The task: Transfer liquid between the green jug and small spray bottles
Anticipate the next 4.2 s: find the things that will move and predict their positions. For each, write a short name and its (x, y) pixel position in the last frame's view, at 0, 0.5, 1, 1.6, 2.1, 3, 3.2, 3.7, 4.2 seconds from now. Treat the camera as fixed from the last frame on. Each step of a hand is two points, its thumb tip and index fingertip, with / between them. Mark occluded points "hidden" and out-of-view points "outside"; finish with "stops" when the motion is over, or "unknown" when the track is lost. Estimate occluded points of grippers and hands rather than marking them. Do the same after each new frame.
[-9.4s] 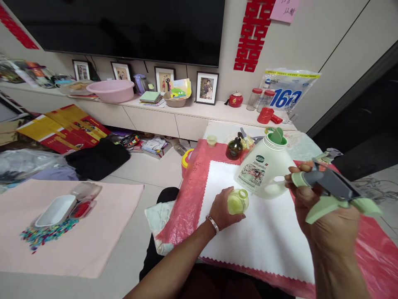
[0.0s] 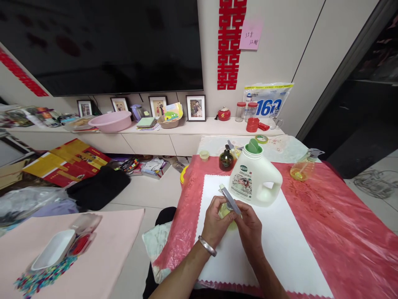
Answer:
yellow translucent spray bottle: (229, 218) (230, 217) (230, 218) (230, 217) (230, 217) (233, 216) (237, 217) (250, 228) (292, 225)
grey and green spray head: (230, 200) (231, 201) (231, 199) (231, 200) (231, 200) (233, 198) (250, 194) (263, 200) (321, 214)
left hand: (236, 211)/(231, 203) (234, 211)/(235, 203) (232, 209)/(232, 201) (233, 214)/(231, 204) (236, 212)/(234, 202) (226, 209)/(227, 201) (223, 210)/(225, 204) (244, 230)/(250, 215) (240, 219)/(238, 207)
right hand: (234, 211)/(234, 205) (235, 212)/(234, 204) (235, 212)/(233, 204) (234, 212)/(235, 205) (235, 212)/(235, 205) (226, 222)/(237, 199) (235, 225)/(240, 201) (257, 243)/(264, 206) (290, 235)/(302, 213)

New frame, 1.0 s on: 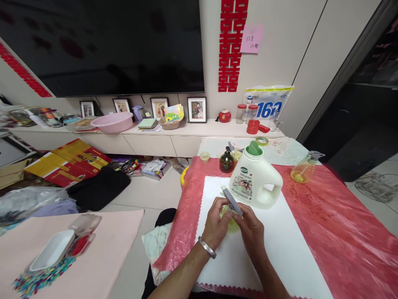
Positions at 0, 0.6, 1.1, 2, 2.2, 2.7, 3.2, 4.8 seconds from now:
yellow translucent spray bottle: (231, 220) (230, 219) (230, 219) (233, 218) (237, 219) (251, 230) (294, 228) (313, 188)
grey and green spray head: (231, 201) (231, 202) (232, 202) (234, 199) (251, 196) (263, 202) (321, 217) (329, 175)
left hand: (232, 211)/(233, 203) (234, 216)/(232, 206) (236, 213)/(234, 203) (227, 211)/(228, 203) (224, 212)/(225, 205) (245, 232)/(250, 217) (240, 221)/(238, 209) (225, 214)/(223, 200)
right hand: (235, 214)/(234, 205) (235, 214)/(235, 206) (235, 214)/(235, 206) (226, 224)/(238, 201) (236, 227)/(241, 203) (257, 246)/(264, 208) (290, 237)/(303, 216) (325, 201)/(336, 200)

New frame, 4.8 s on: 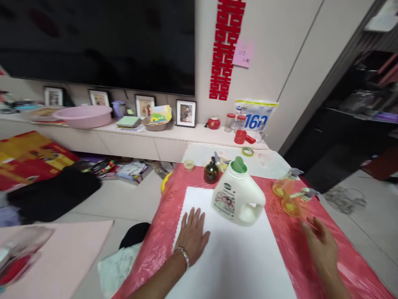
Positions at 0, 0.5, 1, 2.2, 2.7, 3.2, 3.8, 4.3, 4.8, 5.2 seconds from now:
pink translucent spray bottle: hidden hidden hidden (254, 164) (282, 260) (228, 272) (233, 288) (235, 291) (227, 276) (227, 274)
grey and pink spray head: hidden (229, 163) (229, 163) (268, 159) (339, 247) (252, 249) (257, 252) (248, 242) (248, 245) (243, 239)
left hand: (204, 232)/(204, 215) (200, 186)/(201, 178) (204, 233)/(207, 212) (207, 229)/(206, 213) (210, 246)/(210, 222) outside/(223, 242) outside/(234, 264) outside/(236, 267) outside/(221, 250) outside/(221, 247)

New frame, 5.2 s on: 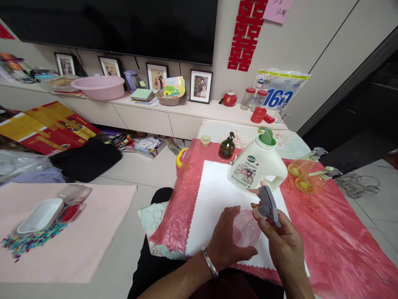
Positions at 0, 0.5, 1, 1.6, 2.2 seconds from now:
pink translucent spray bottle: (246, 229) (247, 230) (249, 237) (223, 199) (223, 202)
grey and pink spray head: (267, 203) (263, 201) (301, 196) (268, 201) (247, 204)
left hand: (256, 258)/(241, 210) (257, 262)/(242, 209) (254, 269)/(245, 217) (230, 211)/(219, 185) (229, 212)/(218, 189)
right hand: (257, 218)/(258, 207) (257, 219)/(260, 208) (295, 208)/(292, 199) (279, 212)/(273, 208) (259, 200)/(259, 201)

